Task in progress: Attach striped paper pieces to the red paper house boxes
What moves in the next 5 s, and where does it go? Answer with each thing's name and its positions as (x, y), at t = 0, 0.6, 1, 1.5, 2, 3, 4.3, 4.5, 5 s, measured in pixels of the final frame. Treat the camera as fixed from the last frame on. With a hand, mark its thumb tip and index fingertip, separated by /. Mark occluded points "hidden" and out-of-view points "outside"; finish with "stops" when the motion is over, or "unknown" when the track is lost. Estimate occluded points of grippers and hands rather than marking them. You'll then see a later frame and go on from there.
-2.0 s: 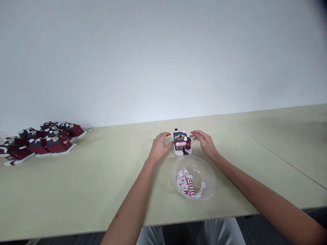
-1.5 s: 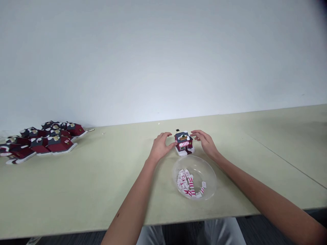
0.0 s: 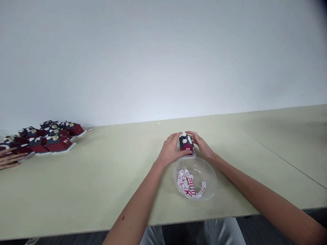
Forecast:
left hand: (192, 152)/(183, 133) (184, 148)/(175, 131) (181, 146)/(173, 131) (178, 140)/(175, 139) (162, 130)/(167, 136) (160, 131)/(165, 135) stops
right hand: (195, 133)/(185, 133) (205, 128)/(192, 129) (208, 127)/(194, 130) (205, 127)/(197, 132) (212, 127)/(203, 131) (211, 126)/(201, 131) (211, 125)/(200, 129) stops

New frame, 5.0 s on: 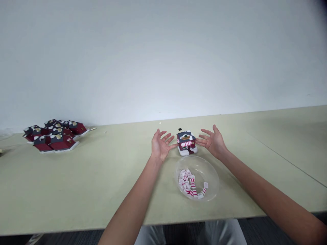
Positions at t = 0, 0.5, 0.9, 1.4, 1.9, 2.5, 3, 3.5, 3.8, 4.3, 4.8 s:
left hand: (159, 129)/(165, 132) (159, 129)/(165, 132) (160, 130)/(165, 132) (160, 129)/(165, 132) (160, 129)/(165, 132) (163, 130)/(167, 133) (162, 138)/(164, 131) (160, 136)/(162, 133) (160, 134)/(165, 140) (160, 139)/(164, 144) (163, 143)/(161, 138)
right hand: (213, 125)/(202, 129) (212, 125)/(201, 129) (212, 125)/(201, 129) (212, 125)/(201, 128) (212, 125)/(201, 129) (207, 128)/(201, 131) (207, 136)/(203, 128) (211, 132)/(208, 132) (212, 131)/(211, 139) (212, 134)/(213, 141) (212, 138)/(214, 137)

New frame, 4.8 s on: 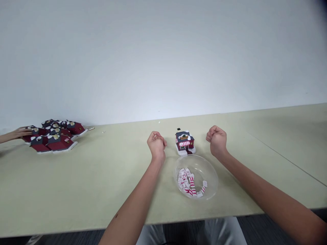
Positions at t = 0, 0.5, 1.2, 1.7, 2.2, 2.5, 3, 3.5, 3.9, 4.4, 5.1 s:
left hand: (162, 142)/(160, 137) (156, 142)/(154, 141) (162, 143)/(163, 139) (163, 143)/(164, 138) (172, 138)/(176, 134) (168, 141)/(170, 136) (165, 139)/(165, 138) (167, 139)/(173, 143) (165, 133)/(171, 140) (168, 136)/(169, 127) (167, 136)/(170, 133)
right hand: (210, 137)/(212, 136) (203, 135)/(203, 128) (214, 131)/(214, 131) (208, 134)/(203, 130) (207, 140)/(204, 143) (206, 143)/(205, 144) (206, 136)/(205, 146) (207, 132)/(207, 144) (200, 132)/(198, 126) (203, 136)/(196, 133) (191, 144)/(187, 130)

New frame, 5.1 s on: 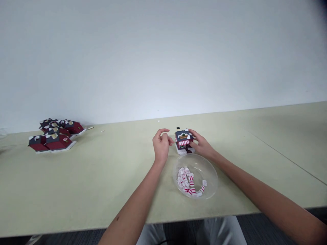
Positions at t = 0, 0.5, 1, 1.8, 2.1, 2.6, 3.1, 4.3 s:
left hand: (167, 135)/(169, 132) (167, 137)/(156, 125) (163, 137)/(165, 135) (175, 143)/(176, 135) (182, 144)/(177, 133) (180, 137)/(175, 127) (179, 137)/(172, 129) (185, 149)/(185, 134)
right hand: (190, 143)/(186, 129) (189, 143)/(186, 130) (190, 143)/(186, 130) (188, 144)/(186, 130) (188, 144)/(186, 130) (187, 145)/(184, 131) (187, 144)/(185, 131) (182, 149)/(179, 133)

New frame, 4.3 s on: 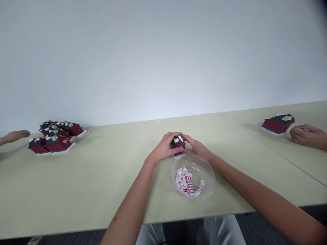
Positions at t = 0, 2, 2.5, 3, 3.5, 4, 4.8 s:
red paper house with dark roof: (178, 144) hidden hidden outside hidden hidden hidden
red paper house with dark roof: (277, 125) (265, 126) (207, 130) (191, 132) (196, 133) (197, 133) (188, 135)
small red-and-white striped paper piece: hidden hidden hidden hidden hidden (196, 163) (190, 160)
right hand: (180, 150)/(178, 134) (266, 127)/(286, 119) (213, 132)/(219, 122) (194, 132)/(197, 123) (193, 132)/(199, 121) (189, 133)/(196, 125) (185, 136)/(185, 125)

